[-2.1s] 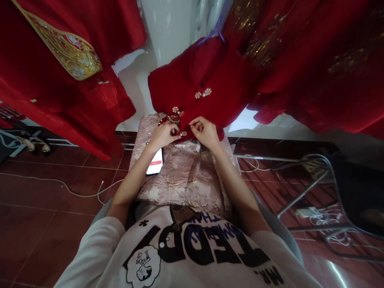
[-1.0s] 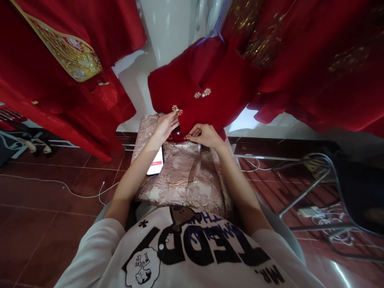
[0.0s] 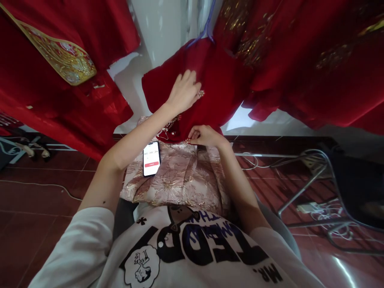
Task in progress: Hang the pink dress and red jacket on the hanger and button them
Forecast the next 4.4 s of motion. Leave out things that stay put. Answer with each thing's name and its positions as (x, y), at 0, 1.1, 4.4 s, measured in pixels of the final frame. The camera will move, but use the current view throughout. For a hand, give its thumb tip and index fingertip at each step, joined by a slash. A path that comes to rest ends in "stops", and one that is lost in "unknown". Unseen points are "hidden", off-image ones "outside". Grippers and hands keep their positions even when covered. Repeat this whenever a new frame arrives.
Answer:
red jacket with floral buttons: (196, 90) (192, 76) (195, 106)
pink brocade dress: (181, 172) (181, 172) (185, 160)
left hand: (202, 99)/(199, 95) (183, 68)/(178, 71) (167, 98)/(163, 106)
right hand: (190, 143)/(190, 139) (207, 74)/(211, 71) (239, 107)/(239, 107)

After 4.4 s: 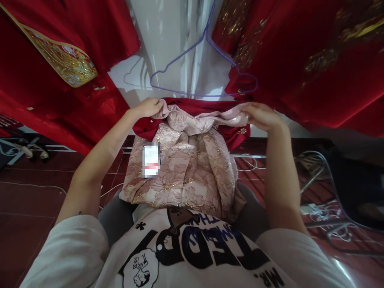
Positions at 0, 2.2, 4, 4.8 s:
red jacket with floral buttons: (192, 107) (192, 107) (193, 110) (187, 90)
left hand: (167, 101)/(163, 108) (184, 103)/(188, 102) (167, 105)/(160, 105) (183, 59)/(180, 58)
right hand: (238, 110)/(238, 110) (239, 74)/(235, 73) unknown

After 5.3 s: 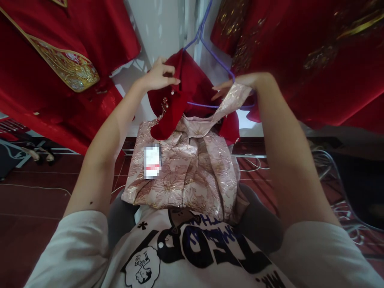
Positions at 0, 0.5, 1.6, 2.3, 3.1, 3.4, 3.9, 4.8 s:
red jacket with floral buttons: (189, 90) (201, 86) (199, 88) (195, 90) stops
left hand: (184, 80)/(171, 82) (181, 86)/(167, 82) (192, 87)/(190, 88) (193, 99)/(193, 95) (194, 99)/(196, 95) (195, 98)/(199, 96) (199, 101)/(197, 97) (195, 105)/(195, 105)

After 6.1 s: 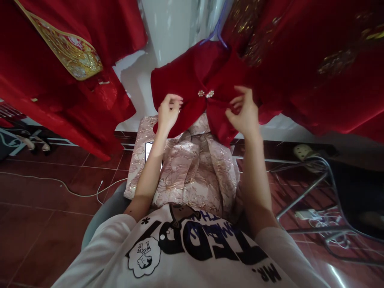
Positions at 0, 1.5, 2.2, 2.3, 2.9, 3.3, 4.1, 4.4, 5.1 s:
left hand: (179, 100)/(183, 100) (180, 111)/(182, 108) (173, 109)/(176, 107) (169, 109)/(172, 110) (167, 131)/(171, 129) (169, 133)/(173, 130) (174, 132)/(175, 129) (173, 131)/(175, 128) (168, 132)/(174, 129)
right hand: (222, 114)/(230, 90) (184, 110)/(183, 105) (189, 114)/(185, 109) (193, 118)/(189, 115) (200, 134)/(204, 131) (185, 137)/(191, 134) (176, 129)/(180, 129) (176, 129)/(180, 129) (181, 132)/(182, 131)

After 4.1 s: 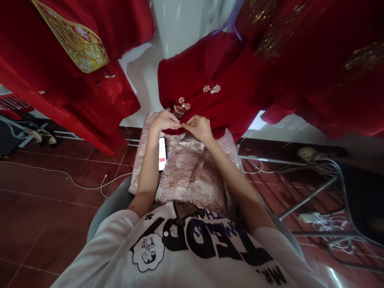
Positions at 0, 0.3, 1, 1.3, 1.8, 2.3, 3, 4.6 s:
left hand: (179, 128)/(181, 125) (179, 127)/(180, 124) (173, 128)/(180, 125) (177, 130)/(180, 126) (181, 131)/(180, 127) (184, 128)/(183, 125) (180, 128)/(182, 126) (212, 96)/(212, 92)
right hand: (182, 126)/(186, 126) (182, 125)/(186, 126) (186, 129)/(187, 128) (194, 128)/(192, 126) (192, 129)/(189, 127) (190, 131)/(188, 125) (188, 132)/(186, 127) (201, 144)/(204, 138)

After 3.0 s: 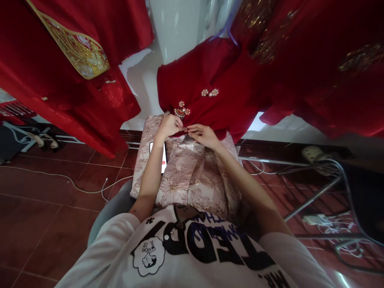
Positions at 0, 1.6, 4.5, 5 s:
red jacket with floral buttons: (206, 90) (216, 89) (218, 100) (218, 100)
pink brocade dress: (191, 171) (191, 171) (193, 160) (193, 161)
left hand: (180, 130)/(182, 128) (211, 99)/(211, 95) unknown
right hand: (188, 135)/(186, 129) (201, 147)/(204, 141) (260, 119)/(258, 120) (279, 97)/(281, 85)

